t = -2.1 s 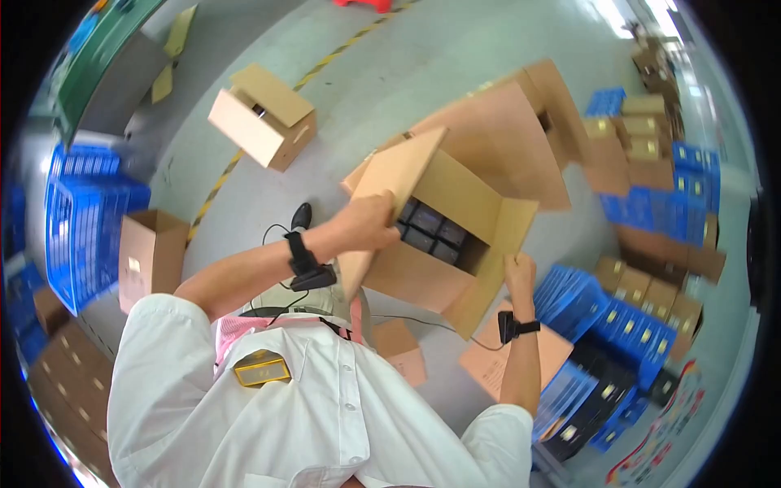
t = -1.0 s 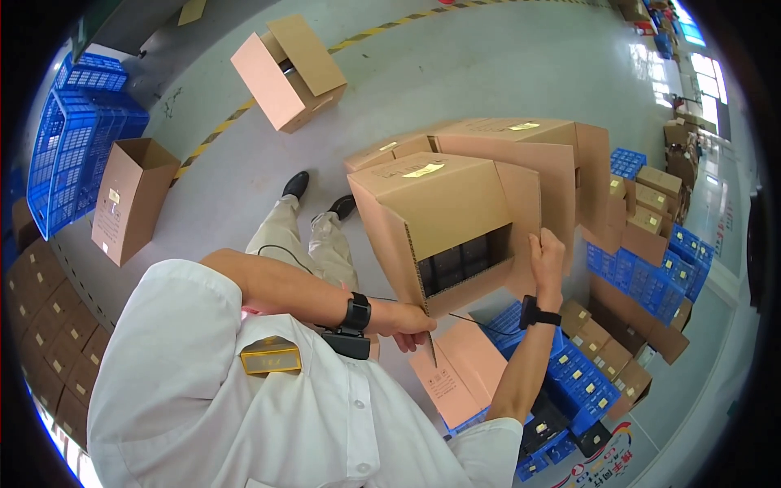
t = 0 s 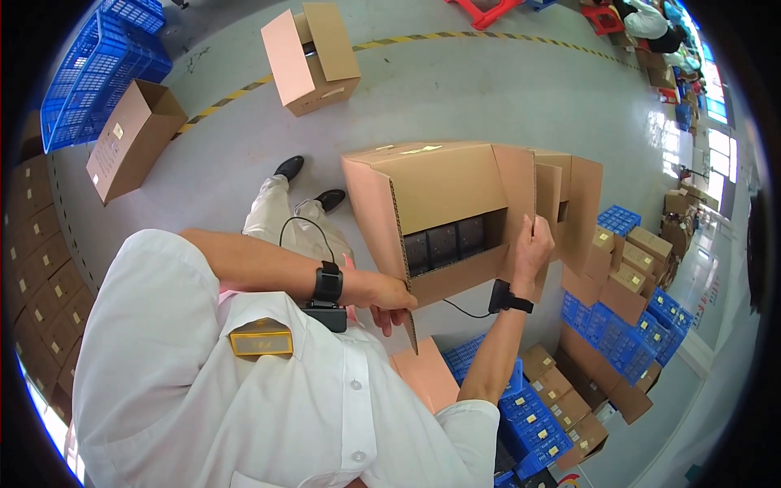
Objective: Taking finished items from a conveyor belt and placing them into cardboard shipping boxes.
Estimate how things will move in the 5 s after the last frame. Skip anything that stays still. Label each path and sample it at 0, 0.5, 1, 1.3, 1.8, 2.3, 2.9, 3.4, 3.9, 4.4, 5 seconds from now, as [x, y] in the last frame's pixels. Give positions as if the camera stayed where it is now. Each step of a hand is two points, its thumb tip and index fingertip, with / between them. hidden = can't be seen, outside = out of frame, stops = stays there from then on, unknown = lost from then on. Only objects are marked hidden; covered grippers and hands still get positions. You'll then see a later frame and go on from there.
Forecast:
filled cardboard carton with open flaps: [444, 217] [444, 217] [420, 202] stops
tall open carton with yellow label: [132, 138] [132, 138] [132, 138] [132, 138] [132, 138] [132, 138] [132, 138] [168, 335] [150, 371] [79, 306] [99, 144]
left hand: [414, 308]/[400, 324] [380, 304]/[376, 294] [306, 142]/[305, 145] [261, 107]/[257, 109] [206, 126]/[203, 128] [220, 123]/[216, 120] [236, 93]/[235, 91] [255, 195]/[258, 195] [190, 98]/[191, 97] [135, 94]/[139, 93] [155, 66]/[151, 68]
right hand: [529, 214]/[533, 221] [528, 243]/[536, 238] [444, 371]/[458, 375] [352, 368]/[357, 370] [239, 276]/[241, 273] [207, 315]/[203, 314] [201, 321]/[203, 320] [182, 363]/[194, 361] [151, 398]/[159, 404] [128, 383]/[138, 381] [121, 311]/[146, 313]

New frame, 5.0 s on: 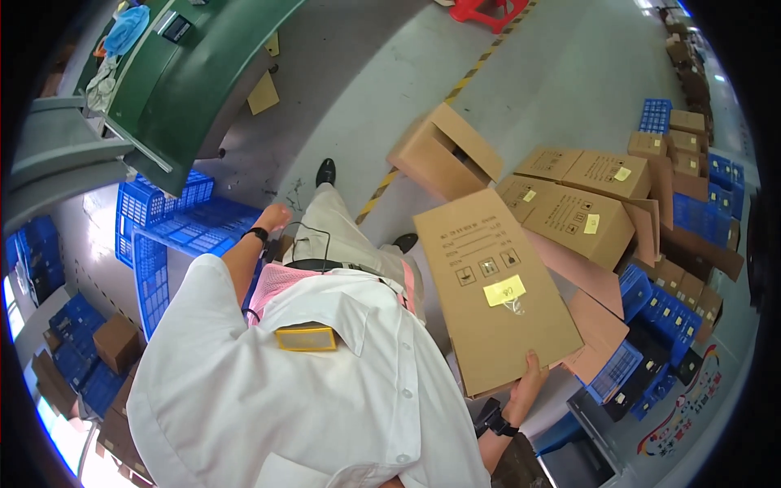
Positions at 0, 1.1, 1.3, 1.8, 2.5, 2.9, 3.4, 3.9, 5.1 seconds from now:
tall open carton with yellow label: [498, 290] [432, 302] [437, 299] [442, 298] [442, 298] [442, 298] [444, 318] [483, 318] [570, 147]
small cardboard carton with flaps: [445, 152] [432, 156] [427, 159] [435, 177] [451, 156] [444, 144] stops
left hand: [289, 216]/[284, 221] [433, 122]/[448, 102] [433, 126]/[448, 107] [437, 149]/[437, 128] [432, 166]/[440, 183] [424, 160]/[430, 173] [219, 127]/[217, 136] [324, 134]/[321, 141] [241, 131]/[240, 124]
right hand: [534, 349]/[537, 340] [423, 301]/[419, 303] [428, 299]/[426, 302] [466, 199]/[455, 205] [450, 118]/[454, 97] [479, 232]/[492, 227] [424, 305]/[425, 307] [486, 388]/[484, 387] [575, 171]/[576, 163]

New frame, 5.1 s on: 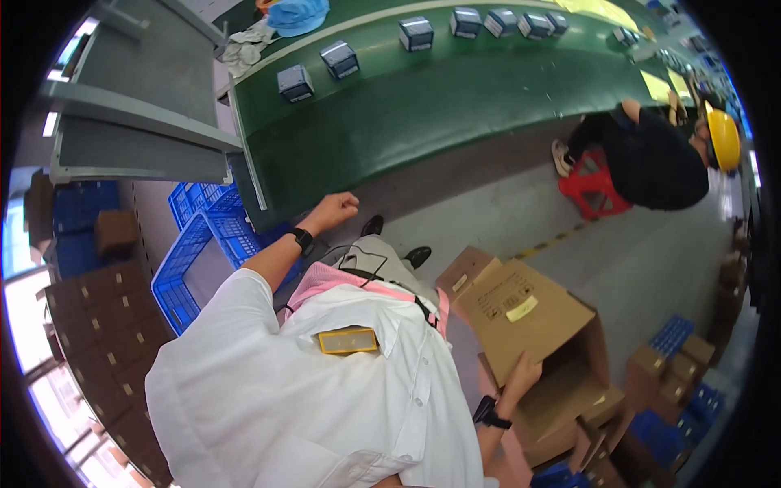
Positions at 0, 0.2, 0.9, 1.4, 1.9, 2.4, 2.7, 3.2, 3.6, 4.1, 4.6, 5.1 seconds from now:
tall open carton with yellow label: [539, 335] [537, 327] [593, 282] stops
small blue product box: [294, 83] [294, 83] [312, 80] [316, 83] [319, 83] [325, 79] [347, 85] [342, 72] [346, 70] [375, 106] stops
small blue product box: [340, 60] [340, 60] [340, 60] [342, 71] [345, 66] [353, 68] [377, 74] [370, 61] [370, 66] [402, 108] stops
small blue product box: [416, 34] [416, 34] [416, 34] [416, 34] [416, 34] [373, 66] [393, 89] [388, 67] [385, 79] [420, 127] [425, 123] [425, 118]
left hand: [353, 211]/[354, 203] [325, 144]/[322, 118] [308, 93]/[306, 60] [325, 90]/[320, 61] [329, 88]/[321, 61] [333, 91]/[331, 63] [349, 97]/[357, 69] [353, 84]/[354, 52] [347, 88]/[351, 59] [377, 133]/[387, 95] [369, 132]/[384, 94] [372, 124]/[388, 89]
right hand: [529, 353]/[534, 348] [527, 351]/[540, 344] [526, 299]/[542, 292] [446, 121]/[452, 104] [444, 67]/[446, 43] [385, 71]/[379, 54] [401, 98]/[401, 75] [397, 77]/[395, 53] [391, 92]/[391, 67] [419, 143]/[427, 110] [420, 142]/[429, 104] [418, 130]/[424, 99]

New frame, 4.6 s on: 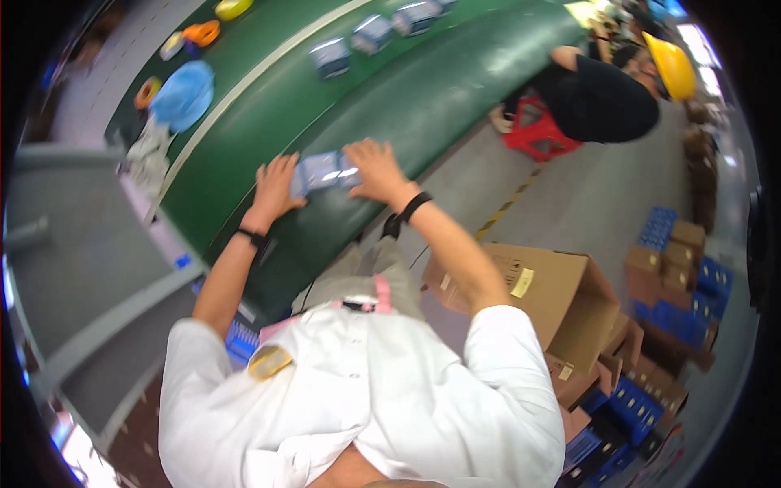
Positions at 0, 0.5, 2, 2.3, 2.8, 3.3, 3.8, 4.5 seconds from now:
tall open carton with yellow label: [549, 299] [549, 299] [549, 299] [549, 299] [549, 299] [549, 299] [549, 299] [551, 326]
small blue product box: [293, 179] [293, 172] [582, 286] [563, 285] [506, 260] [458, 240] [486, 260] [544, 305]
small blue product box: [321, 172] [320, 167] [597, 326] [579, 319] [501, 303] [456, 272] [501, 293] [501, 293]
small blue product box: [350, 168] [348, 162] [595, 352] [575, 343] [549, 333] [524, 323] [499, 314] [499, 314]
left hand: [299, 203]/[295, 157] [299, 192]/[297, 150] [586, 302]/[603, 298] [570, 299]/[581, 299] [504, 292]/[511, 298] [474, 272]/[475, 273] [548, 307]/[544, 306] [573, 268]/[574, 263]
right hand: [353, 191]/[346, 148] [346, 180]/[338, 145] [583, 332]/[600, 319] [565, 333]/[569, 327] [489, 310]/[494, 311] [456, 283]/[457, 283] [537, 308]/[533, 308] [551, 439]/[560, 440]

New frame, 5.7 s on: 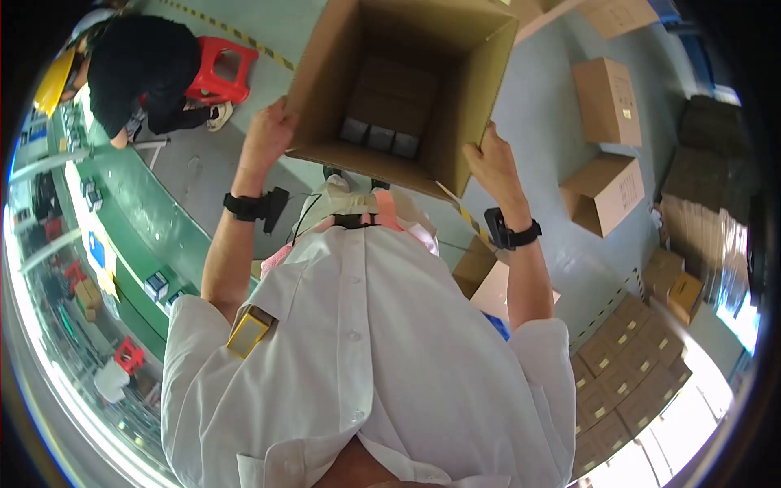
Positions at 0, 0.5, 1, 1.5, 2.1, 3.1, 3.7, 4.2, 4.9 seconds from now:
tall open carton with yellow label: [397, 98] [382, 85] [391, 83] [381, 95] [397, 76] [375, 80] [382, 73] stops
small blue product box: hidden hidden [225, 356] [225, 356] [225, 356] [238, 353] [225, 350] [234, 351] [229, 331]
small blue product box: [202, 332] [202, 332] [202, 332] [202, 332] [202, 332] [202, 332] [202, 332] [212, 344] [219, 314]
small blue product box: [176, 306] [176, 306] [176, 306] [176, 306] [176, 306] [176, 306] [176, 306] [176, 306] [214, 291]
left hand: [293, 114]/[288, 104] [299, 105]/[286, 95] [318, 111]/[294, 85] [270, 174]/[263, 159] [281, 241]/[276, 235] [254, 350]/[233, 356] [238, 334]/[224, 353] [240, 337]/[228, 352] [255, 307]/[229, 312]
right hand: [473, 142]/[482, 129] [454, 117]/[471, 105] [487, 114]/[520, 94] [416, 151]/[421, 128] [423, 113]/[433, 104] [410, 124]/[411, 91] [227, 269]/[214, 268] [204, 298]/[195, 307] [228, 276]/[210, 287]

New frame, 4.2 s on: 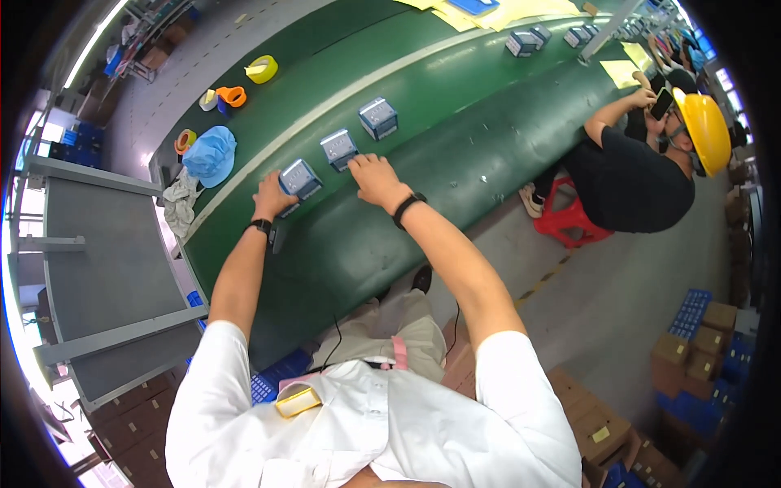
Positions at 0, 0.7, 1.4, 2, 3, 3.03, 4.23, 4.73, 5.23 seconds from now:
small blue product box: [283, 199] [320, 238] [314, 236] [331, 238] outside outside [485, 377] [487, 374] hidden
small blue product box: [300, 179] [347, 236] [349, 236] [352, 239] [526, 487] [525, 487] [473, 391] [473, 392] hidden
small blue product box: [339, 149] [375, 230] [380, 235] [374, 242] outside outside [461, 402] [461, 404] hidden
left hand: [296, 199]/[279, 169] [335, 254]/[336, 217] [318, 247]/[317, 207] [337, 253]/[345, 219] [521, 473]/[545, 480] [520, 475]/[543, 481] [472, 375]/[480, 377] [472, 387]/[479, 386] [498, 425]/[497, 421]
right hand: [364, 188]/[356, 168] [382, 240]/[376, 212] [391, 255]/[385, 214] [373, 250]/[375, 226] outside outside [463, 389]/[468, 391] [463, 382]/[463, 380] [494, 429]/[492, 428]

